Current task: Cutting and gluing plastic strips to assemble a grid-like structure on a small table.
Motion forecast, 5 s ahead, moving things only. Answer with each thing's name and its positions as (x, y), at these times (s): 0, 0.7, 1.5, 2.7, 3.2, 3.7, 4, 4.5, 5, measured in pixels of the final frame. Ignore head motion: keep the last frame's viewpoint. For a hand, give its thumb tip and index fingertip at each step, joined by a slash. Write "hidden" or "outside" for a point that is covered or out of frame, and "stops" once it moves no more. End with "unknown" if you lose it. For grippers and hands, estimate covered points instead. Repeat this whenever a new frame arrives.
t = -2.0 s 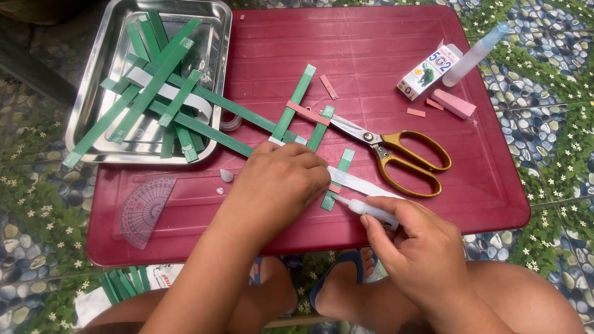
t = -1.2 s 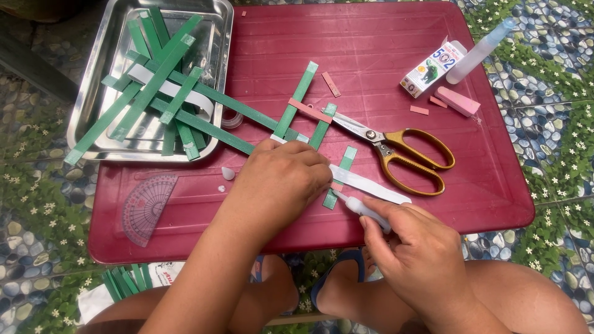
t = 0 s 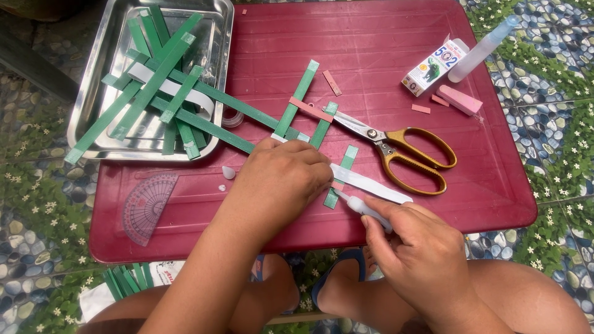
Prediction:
small white glue bottle: (368, 211) (384, 207) (397, 198) (402, 190) (387, 209) (388, 213) (386, 215) (355, 165) (268, 53)
pointed translucent glue cap: (229, 173) (229, 173) (229, 173) (229, 172) (345, 181) (363, 203) (359, 207) (318, 150) (292, 88)
left hand: (321, 179)/(311, 190) (319, 179)/(311, 191) (327, 179)/(310, 185) (222, 179)/(220, 181) (362, 200)/(355, 182) (379, 217)/(361, 215) (373, 220)/(362, 213) (336, 175)/(340, 153) (265, 69)/(263, 65)
right hand: (369, 215)/(364, 196) (387, 215)/(387, 199) (393, 202)/(389, 188) (408, 197)/(393, 173) (396, 213)/(378, 195) (386, 217)/(370, 197) (382, 220)/(369, 202) (388, 192)/(377, 167) (349, 85)/(354, 80)

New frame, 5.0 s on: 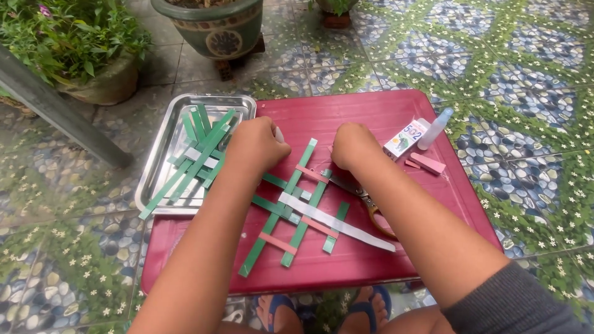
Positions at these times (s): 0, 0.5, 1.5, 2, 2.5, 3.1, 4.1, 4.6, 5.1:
small white glue bottle: (279, 138) (285, 142) (287, 150) stops
pointed translucent glue cap: (295, 164) (283, 135) stops
short pink plastic strip: hidden hidden (374, 205) (340, 221) (336, 228) (329, 229) (340, 226) (329, 237) (329, 237)
left hand: (277, 149)/(276, 145) (285, 149)/(283, 149) (295, 217)/(297, 203) (314, 235)/(321, 236) (310, 236)/(319, 236) (309, 238)/(319, 235) (322, 223)/(310, 229) (316, 223)/(310, 230) (316, 222)/(309, 229)
right hand: (340, 156)/(344, 151) (332, 168)/(345, 158) (387, 199)/(377, 199) (347, 218)/(344, 210) (338, 222)/(334, 217) (335, 225)/(331, 222) (347, 222)/(344, 211) (338, 246)/(333, 243) (330, 244)/(333, 251)

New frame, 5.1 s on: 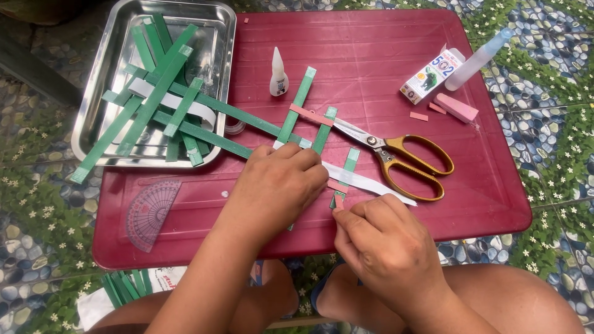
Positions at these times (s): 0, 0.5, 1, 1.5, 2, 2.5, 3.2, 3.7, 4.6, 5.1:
short pink plastic strip: (339, 202) (342, 200) (340, 201) (337, 200) (339, 201) (340, 200) (361, 179) (449, 121) stops
left hand: (317, 179)/(307, 187) (320, 180)/(309, 186) (319, 179)/(308, 186) (319, 179)/(307, 187) (318, 178)/(308, 187) (318, 178)/(309, 187) (322, 182)/(315, 180) (328, 191)/(319, 191) (319, 193)/(324, 197) (315, 192)/(321, 196)
right hand: (339, 210)/(342, 219) (343, 207)/(343, 214) (342, 206)/(342, 216) (339, 205)/(343, 218) (342, 210)/(340, 219) (340, 208)/(341, 217) (381, 182)/(375, 176) (467, 127)/(465, 123) (354, 187)/(359, 189) (406, 152)/(415, 146)

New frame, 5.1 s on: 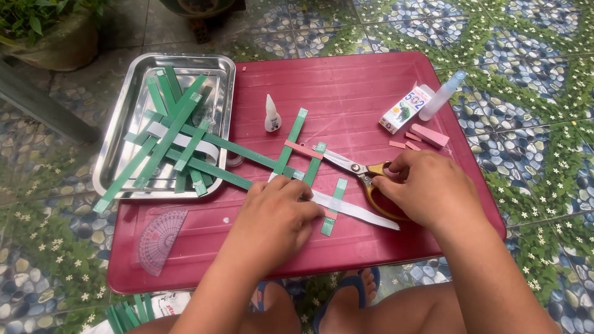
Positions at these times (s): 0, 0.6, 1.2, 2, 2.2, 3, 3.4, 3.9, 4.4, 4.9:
gold-handled scissors: (367, 172) (383, 176) (371, 171) (354, 186) (348, 191) (340, 196) (340, 199) (345, 201) (348, 195) (352, 193)
left hand: (307, 218)/(313, 221) (313, 218)/(316, 219) (313, 218)/(317, 217) (305, 216)/(304, 215) (302, 215)/(302, 212) (341, 163)/(358, 177) (337, 165)/(353, 182) (340, 163)/(355, 182) (312, 191)/(327, 186) (310, 210)/(312, 212)
right hand: (383, 180)/(393, 173) (379, 193)/(401, 194) (384, 185)/(349, 159) (329, 191)/(321, 186) (324, 196)/(316, 193) (326, 198)/(342, 216) (328, 200)/(344, 221) (331, 200)/(356, 221) (326, 201)/(318, 199) (331, 198)/(321, 196)

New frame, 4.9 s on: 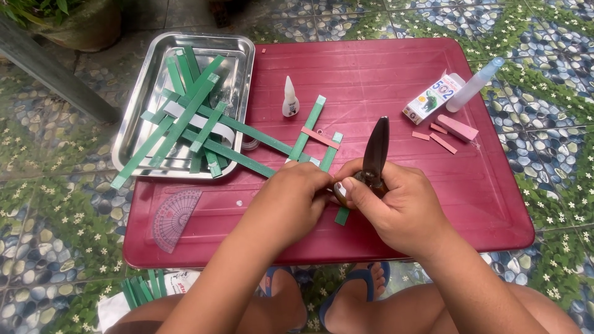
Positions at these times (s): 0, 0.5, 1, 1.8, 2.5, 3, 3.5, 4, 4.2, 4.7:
gold-handled scissors: (370, 178) (365, 183) (358, 177) (352, 181) stops
left hand: (325, 195)/(326, 197) (321, 196)/(323, 199) (356, 158)/(373, 117) (322, 115)/(332, 156) (319, 112)/(327, 156) stops
right hand: (348, 182)/(338, 179) (344, 186)/(336, 183) (340, 183)/(347, 190) (331, 184)/(331, 190) stops

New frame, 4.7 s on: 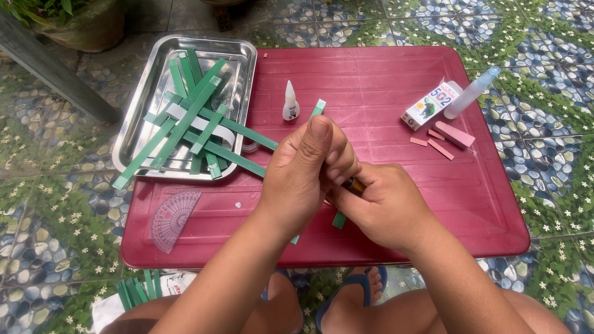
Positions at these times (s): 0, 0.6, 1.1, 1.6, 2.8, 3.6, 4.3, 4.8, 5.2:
left hand: (319, 117)/(328, 162) (323, 118)/(328, 162) (322, 118)/(327, 162) (322, 119)/(329, 161) (323, 120)/(328, 162) (349, 210)/(337, 176) (333, 228)/(327, 201) (327, 232)/(328, 203) (329, 232)/(330, 196)
right hand: (329, 189)/(331, 195) (330, 190)/(332, 194) (332, 189)/(332, 196) (333, 189)/(332, 197) (331, 189)/(332, 196) (341, 185)/(333, 182) (338, 185)/(329, 186) (337, 185)/(327, 185) (341, 183)/(332, 185)

